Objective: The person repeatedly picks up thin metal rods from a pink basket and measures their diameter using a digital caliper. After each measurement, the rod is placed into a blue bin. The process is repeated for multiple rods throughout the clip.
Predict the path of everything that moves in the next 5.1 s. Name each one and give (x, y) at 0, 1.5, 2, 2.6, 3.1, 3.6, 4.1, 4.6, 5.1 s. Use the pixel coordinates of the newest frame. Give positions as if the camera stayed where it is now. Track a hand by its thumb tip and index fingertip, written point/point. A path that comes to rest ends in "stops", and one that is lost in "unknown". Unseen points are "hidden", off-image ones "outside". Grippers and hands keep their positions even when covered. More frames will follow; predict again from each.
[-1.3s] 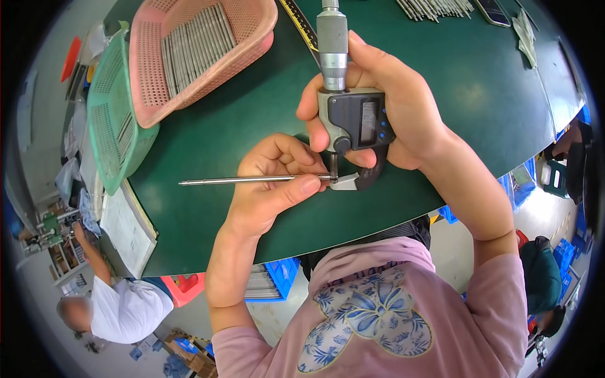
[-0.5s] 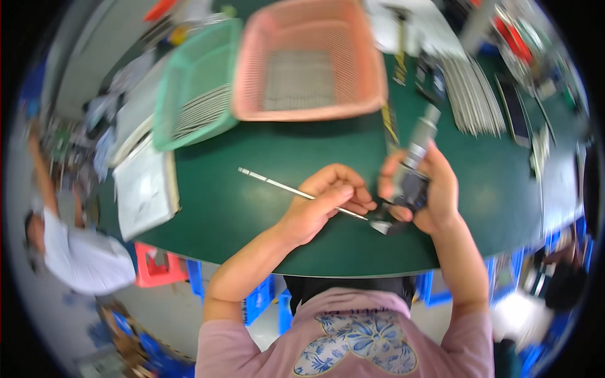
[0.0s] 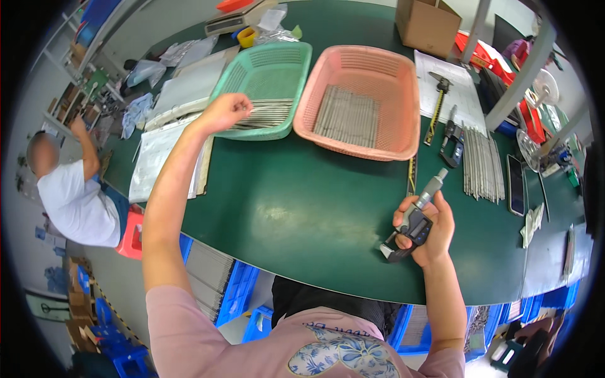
digital micrometer: (414, 223) (390, 226) (381, 220) (382, 196) (384, 210) (394, 220) (401, 221) (427, 214) (428, 215)
thin metal rod: hidden hidden hidden hidden hidden hidden (342, 96) (334, 174) (346, 194)
left hand: (247, 115)/(248, 114) (368, 107)/(345, 95) (364, 116)/(328, 107) (357, 108)/(315, 105) (354, 98)/(322, 97) (328, 109)/(319, 109) (352, 112)/(344, 118) (363, 178)/(368, 179) (374, 205)/(374, 205)
right hand: (442, 190)/(406, 206) (398, 202)/(379, 209) (386, 198)/(370, 206) (385, 192)/(370, 202) (394, 193)/(378, 202) (408, 205)/(383, 203) (415, 201)/(391, 201) (460, 186)/(420, 192) (454, 188)/(419, 193)

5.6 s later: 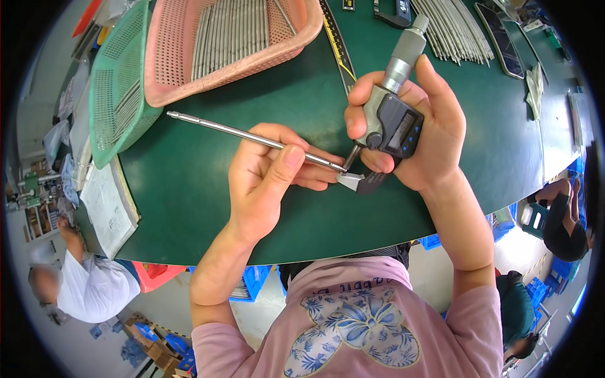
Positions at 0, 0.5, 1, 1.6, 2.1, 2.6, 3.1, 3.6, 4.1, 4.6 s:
digital micrometer: (390, 121) (388, 122) (383, 124) (310, 166) (537, 83) (551, 60) (384, 119) (384, 117) (347, 132) (315, 148)
thin metal rod: (257, 140) (258, 142) (255, 141) (247, 141) (529, 57) (519, 47) stops
thin metal rod: (285, 16) (285, 16) (285, 16) (285, 16) (285, 16) (285, 16) (285, 16) (280, 10) (218, 124) (271, 152)
left hand: (291, 147)/(297, 142) (292, 149)/(295, 144) (307, 157)/(294, 143) (282, 147)/(286, 146) (324, 157)/(328, 140) (321, 144)/(327, 138) (242, 29)/(239, 33) (282, 9)/(282, 20) (222, 116)/(230, 112) (270, 161)/(261, 135)
right hand: (424, 56)/(358, 94) (421, 55)/(356, 108) (415, 52)/(351, 105) (320, 178)/(319, 153) (536, 88)/(537, 76) (543, 54)/(549, 55) (405, 81)/(369, 98) (416, 76)/(369, 92) (330, 127)/(321, 128) (290, 167)/(300, 149)

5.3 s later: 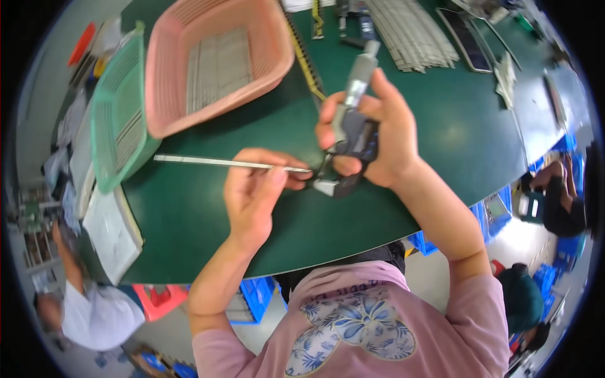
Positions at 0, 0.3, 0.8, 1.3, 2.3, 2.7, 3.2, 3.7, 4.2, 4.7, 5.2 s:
digital micrometer: (353, 132) (357, 135) (357, 139) (357, 141) (353, 142) (347, 144) (344, 147) (334, 132) (310, 169) (341, 148) (348, 120)
thin metal rod: (233, 163) (245, 168) (248, 169) (251, 171) (253, 177) (246, 180) (252, 172) (246, 157) (197, 176) (213, 161) (227, 159)
left hand: (279, 167)/(279, 159) (294, 177)/(295, 167) (300, 182)/(300, 169) (301, 184)/(299, 170) (308, 187)/(300, 172) (309, 189)/(301, 172) (304, 179)/(297, 171) (287, 157)/(283, 153) (237, 155)/(236, 153) (251, 153)/(252, 149) (266, 157)/(266, 150)
right hand: (379, 67)/(328, 115) (381, 73)/(333, 121) (387, 74)/(330, 126) (381, 72)/(329, 130) (368, 80)/(325, 131) (364, 81)/(323, 133) (356, 89)/(317, 134) (350, 82)/(313, 117) (311, 181)/(290, 168) (348, 123)/(313, 130) (367, 89)/(317, 94)

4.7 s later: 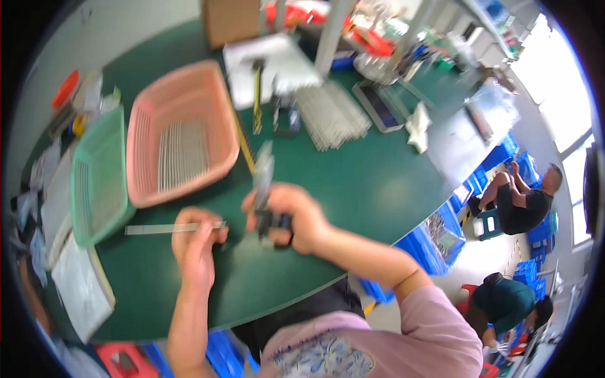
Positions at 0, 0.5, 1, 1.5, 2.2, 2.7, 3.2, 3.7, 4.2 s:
digital micrometer: (269, 215) (273, 194) (282, 204) (281, 207) (280, 208) (280, 212) (271, 215) (281, 213) (279, 214)
thin metal rod: (176, 228) (186, 228) (200, 233) (208, 237) (209, 239) (212, 236) (202, 228) (207, 237) (208, 241)
left hand: (203, 223)/(204, 221) (214, 227)/(214, 222) (234, 235)/(230, 228) (247, 244)/(241, 235) (248, 247)/(242, 238) (246, 246)/(242, 236) (238, 241)/(233, 237) (250, 246)/(243, 240) (248, 252)/(242, 244)
right hand: (272, 196)/(248, 205) (284, 169)/(250, 177) (294, 160)/(262, 193) (286, 169)/(255, 197) (291, 159)/(255, 197) (287, 165)/(249, 202) (281, 187)/(241, 200) (286, 172)/(254, 204) (289, 165)/(255, 203)

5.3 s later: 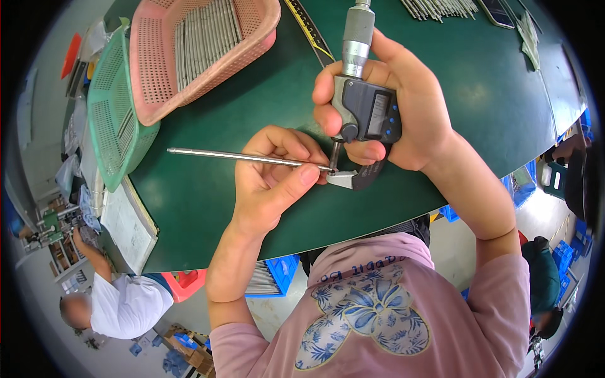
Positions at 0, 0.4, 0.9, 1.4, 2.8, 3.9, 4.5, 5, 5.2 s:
digital micrometer: (364, 110) (365, 113) (365, 111) (364, 109) (364, 110) (376, 108) (398, 87) (350, 129) (378, 92)
thin metal rod: (251, 158) (252, 161) (255, 157) (251, 164) (256, 163) (251, 145) (356, 111) (237, 116) (233, 135)
left hand: (316, 168)/(303, 155) (316, 173)/(304, 155) (318, 168)/(305, 156) (317, 174)/(300, 161) (322, 176)/(308, 159) (296, 161)/(304, 143) (335, 184)/(356, 144) (299, 118)/(299, 105) (286, 130)/(287, 121)
right hand: (375, 27)/(324, 97) (381, 23)/(324, 98) (374, 18)/(324, 106) (381, 21)/(315, 95) (371, 24)/(325, 101) (377, 29)/(334, 96) (386, 42)/(389, 41) (332, 97)/(333, 99) (402, 14)/(339, 76)

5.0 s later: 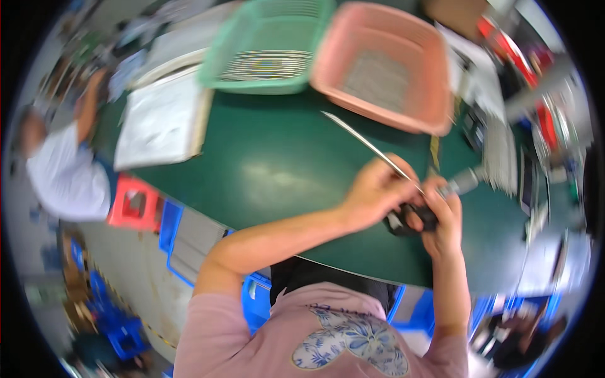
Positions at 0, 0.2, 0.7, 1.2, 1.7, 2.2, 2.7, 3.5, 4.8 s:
digital micrometer: (427, 210) (452, 202) (450, 204) (448, 204) (451, 206) (450, 206) stops
thin metal rod: (373, 149) (372, 159) (377, 172) (378, 171) (378, 175) (380, 175) (377, 180) (375, 179) (375, 185)
left hand: (412, 184)/(411, 177) (403, 184)/(402, 180) (400, 201)/(399, 197) (403, 204)/(401, 197) (401, 205)/(401, 199) (400, 208)/(396, 197) (399, 216)/(399, 200) (398, 219)/(399, 203) (401, 225)/(400, 207)
right hand: (436, 188)/(428, 188) (487, 175)/(444, 181) (481, 175)/(442, 184) (477, 175)/(440, 186) (484, 174)/(441, 189) (481, 173)/(437, 188) (474, 172)/(434, 187) stops

